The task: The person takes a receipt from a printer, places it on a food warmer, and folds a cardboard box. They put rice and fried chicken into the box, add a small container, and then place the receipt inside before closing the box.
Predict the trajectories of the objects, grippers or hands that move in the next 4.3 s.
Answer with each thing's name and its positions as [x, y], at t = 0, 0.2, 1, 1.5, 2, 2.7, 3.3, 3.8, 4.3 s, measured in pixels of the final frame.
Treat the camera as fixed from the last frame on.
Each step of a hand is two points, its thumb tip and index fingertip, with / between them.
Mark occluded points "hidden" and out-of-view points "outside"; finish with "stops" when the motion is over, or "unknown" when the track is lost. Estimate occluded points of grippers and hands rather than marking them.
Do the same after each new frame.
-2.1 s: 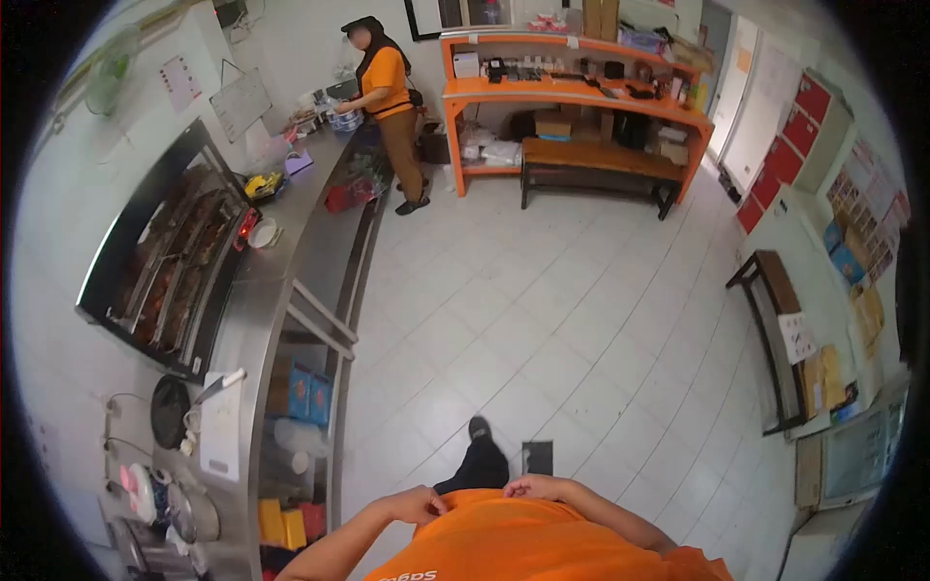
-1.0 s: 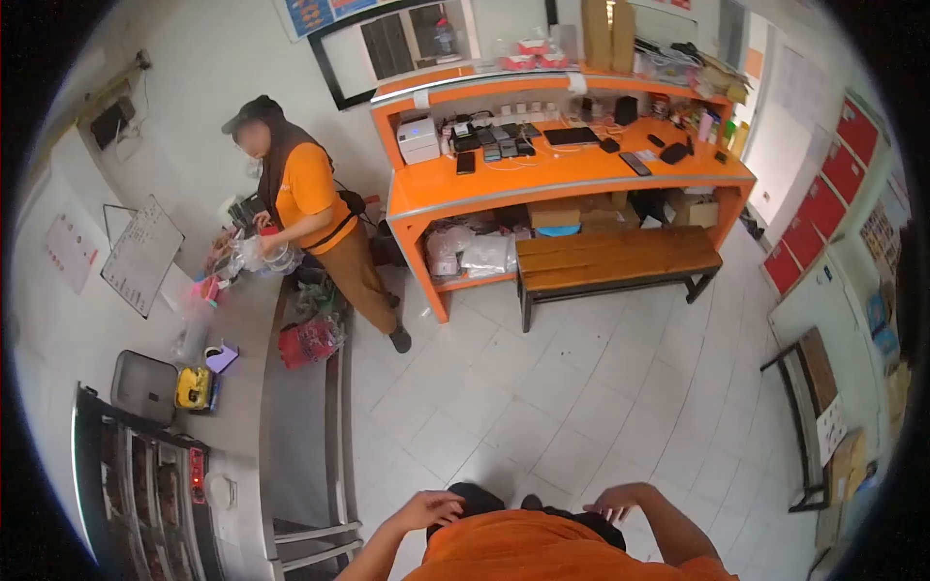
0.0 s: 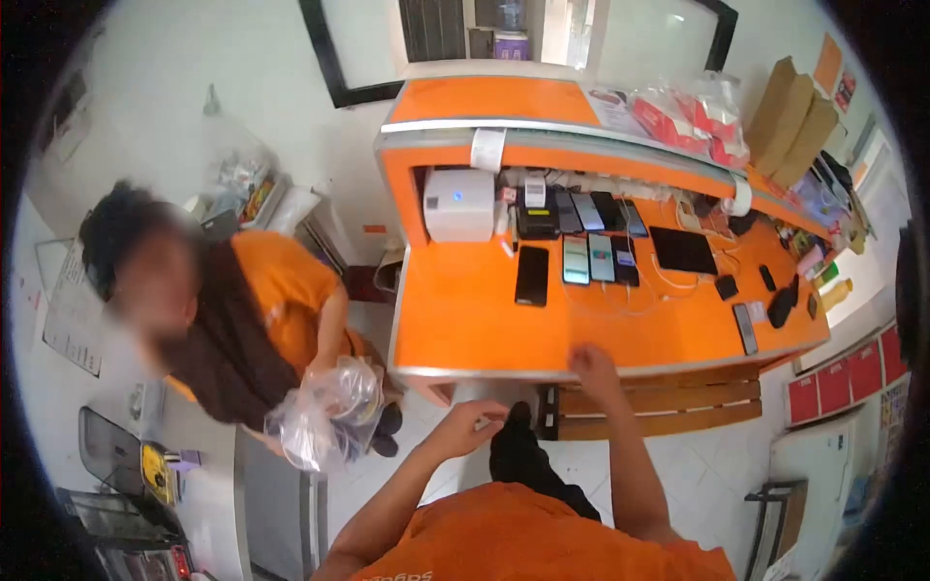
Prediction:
long white receipt with QR code: [535, 190] [535, 190] [554, 201] [569, 210] [618, 231] [564, 201] [525, 244] [550, 252] [583, 129]
short white order receipt: hidden hidden hidden hidden hidden hidden [563, 313] [514, 350] [470, 380]
left hand: [503, 422]/[507, 411] [544, 318]/[543, 301] [552, 244]/[542, 220] [552, 250]/[543, 226] [545, 241]/[539, 225] [539, 165]/[554, 164] [544, 261]/[537, 262] [573, 338]/[563, 328] [488, 390]/[488, 385]
right hand: [569, 359]/[572, 354] [557, 222]/[562, 213] [567, 185]/[570, 177] [585, 237]/[581, 231] [620, 260]/[616, 256] [580, 294]/[563, 300] [568, 307]/[576, 313] [543, 220]/[537, 215] [585, 144]/[588, 136]

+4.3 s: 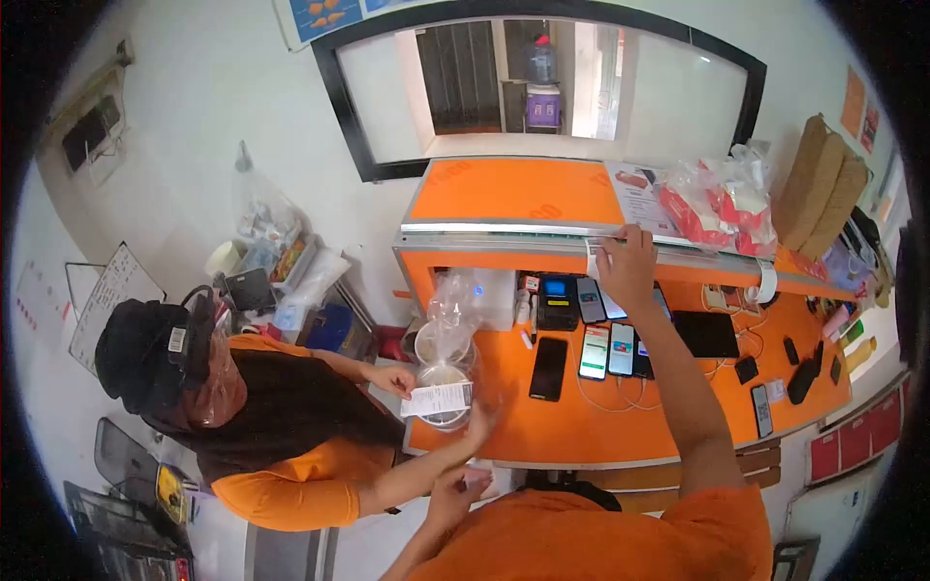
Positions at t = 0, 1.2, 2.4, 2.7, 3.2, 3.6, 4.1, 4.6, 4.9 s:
short white order receipt: [474, 476] outside hidden hidden hidden hidden hidden hidden hidden
left hand: [489, 487]/[490, 482] outside unknown
right hand: [603, 252]/[608, 243] outside unknown

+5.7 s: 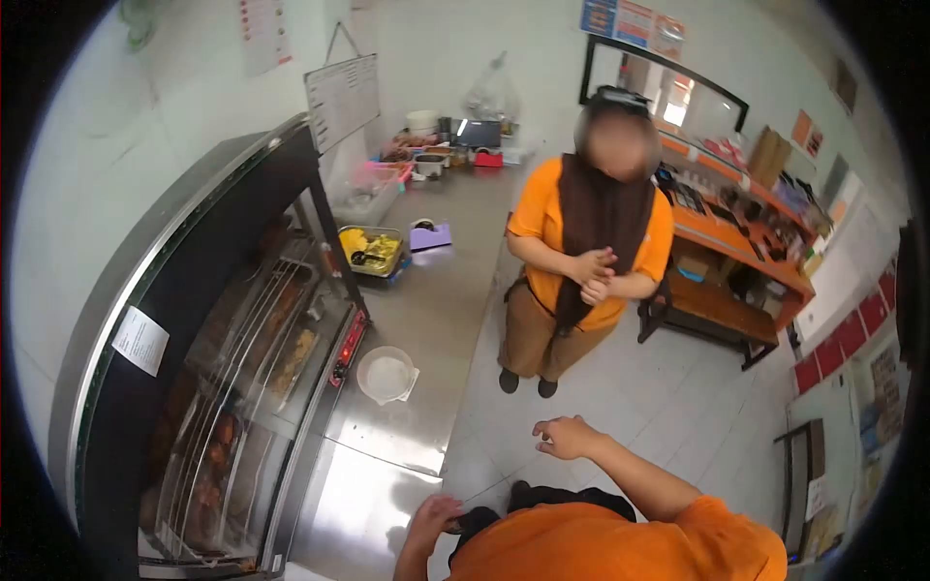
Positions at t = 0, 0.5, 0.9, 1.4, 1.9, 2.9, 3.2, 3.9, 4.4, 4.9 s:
left hand: [454, 508]/[452, 499] outside outside outside outside unknown
right hand: [540, 446]/[539, 434] [562, 522]/[556, 509] outside/[567, 569] outside outside unknown

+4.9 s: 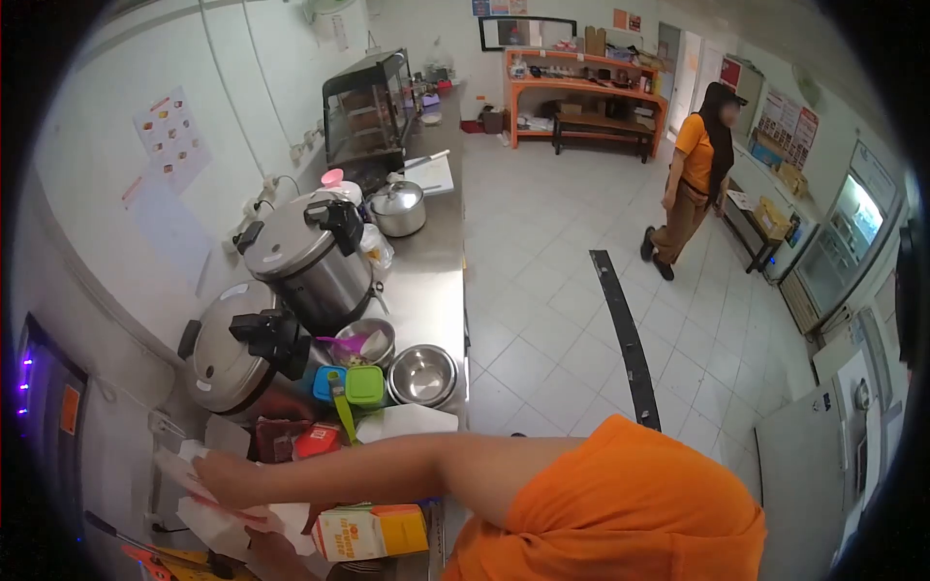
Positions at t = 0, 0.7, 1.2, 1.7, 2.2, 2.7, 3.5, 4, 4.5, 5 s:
red and white cardboard food box: [221, 494] [543, 298] [625, 274] [619, 242] [587, 193] [542, 143] [469, 124] [451, 130] [431, 142] hidden
left hand: [263, 527]/[249, 523] [544, 335]/[506, 306] [623, 282]/[616, 256] [613, 218]/[620, 205] [584, 164]/[580, 154] [525, 123]/[524, 125] [459, 117]/[457, 118] [451, 123]/[452, 124] [476, 141]/[474, 150] [567, 219]/[574, 226]
right hand: [220, 491]/[217, 480] [599, 268]/[585, 245] [656, 250]/[663, 223] [634, 211]/[638, 214] [596, 172]/[596, 176] [545, 124]/[544, 129] [477, 105]/[474, 109] [450, 110]/[447, 116] [433, 123]/[428, 124] [484, 156]/[479, 161]

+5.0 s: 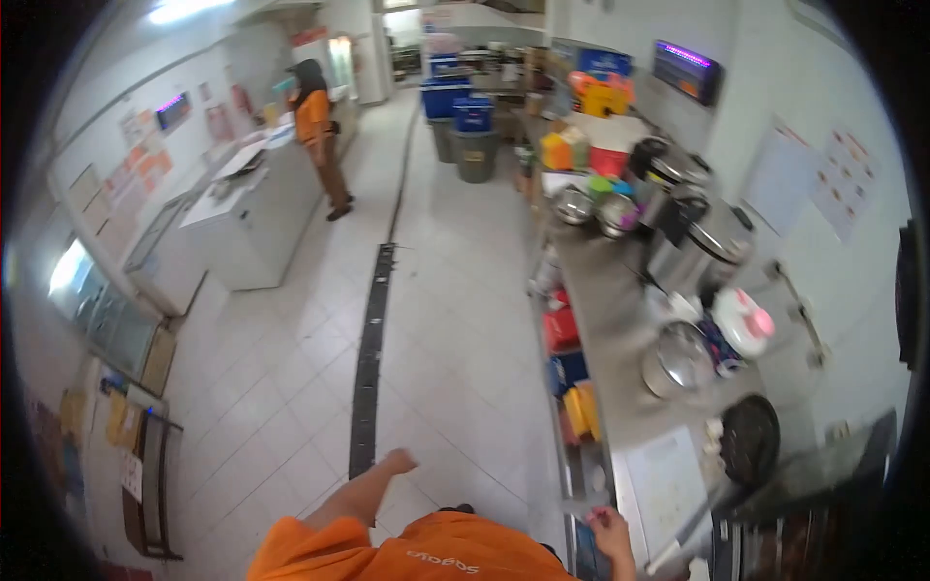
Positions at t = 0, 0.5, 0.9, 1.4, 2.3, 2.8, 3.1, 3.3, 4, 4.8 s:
large steel rice cooker lid with black handle: [677, 164] [677, 164] [672, 156] [687, 139] [699, 136] [682, 129] [679, 151] [681, 144] hidden hidden
rice portion in pink-printed white wrapper: hidden hidden hidden hidden hidden [656, 148] [636, 216] [618, 253] [621, 464] outside
left hand: [421, 466]/[412, 461] [606, 287]/[608, 286] [643, 149]/[634, 132] [685, 108]/[682, 91] [705, 103]/[705, 88] [686, 114]/[684, 94] [657, 154]/[652, 133] [644, 213]/[656, 218] [612, 466]/[611, 482] outside
right hand: [590, 516]/[596, 510] [609, 382]/[611, 382] [636, 269]/[638, 270] [643, 151]/[648, 153] [664, 160]/[666, 161] [667, 158]/[665, 156] [649, 235]/[653, 238] [626, 264]/[632, 273] [614, 462]/[627, 465] outside

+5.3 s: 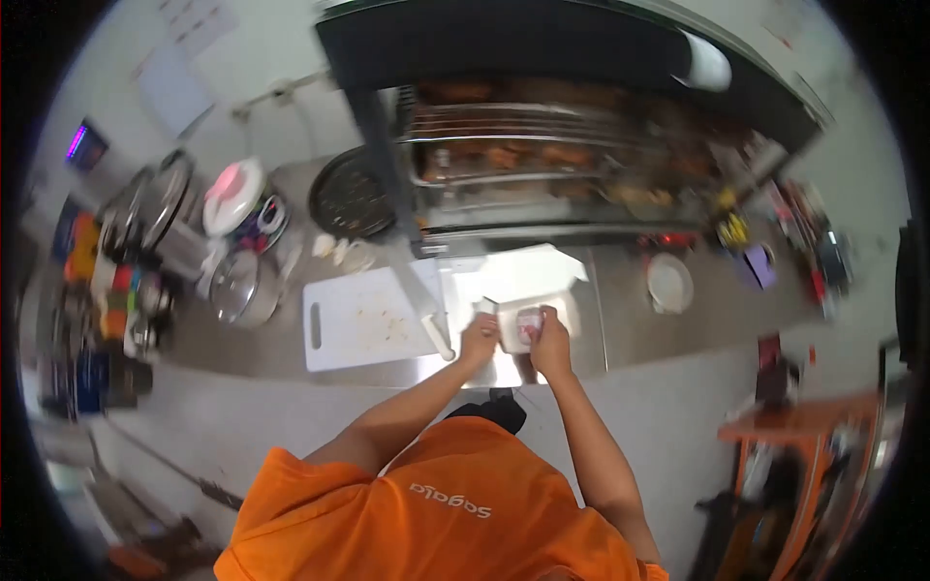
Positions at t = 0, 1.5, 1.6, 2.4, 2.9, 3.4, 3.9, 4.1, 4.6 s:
red and white cardboard food box: [535, 309] [558, 320] stops
thin clear plastic bag: [356, 257] [316, 240] [334, 229] [617, 286] [633, 286] [690, 270] [643, 303] [562, 326] [527, 327]
sliding glass door of the food warmer: [661, 163] [661, 163] [661, 163] [661, 163] [667, 171] [589, 170] stops
left hand: [496, 329]/[496, 318] [321, 263]/[315, 254] [356, 259]/[349, 251] [595, 298]/[593, 298] [628, 297]/[623, 300] [689, 265]/[681, 268] [648, 302]/[642, 295] [559, 336]/[555, 335] [522, 345]/[519, 348]
right hand: [533, 330]/[544, 313] [637, 312]/[638, 315] [626, 303]/[625, 306] [628, 304]/[629, 300] [737, 194]/[760, 187] [704, 270]/[697, 264] [755, 141]/[760, 136] [730, 108]/[733, 105] [718, 94]/[721, 92]

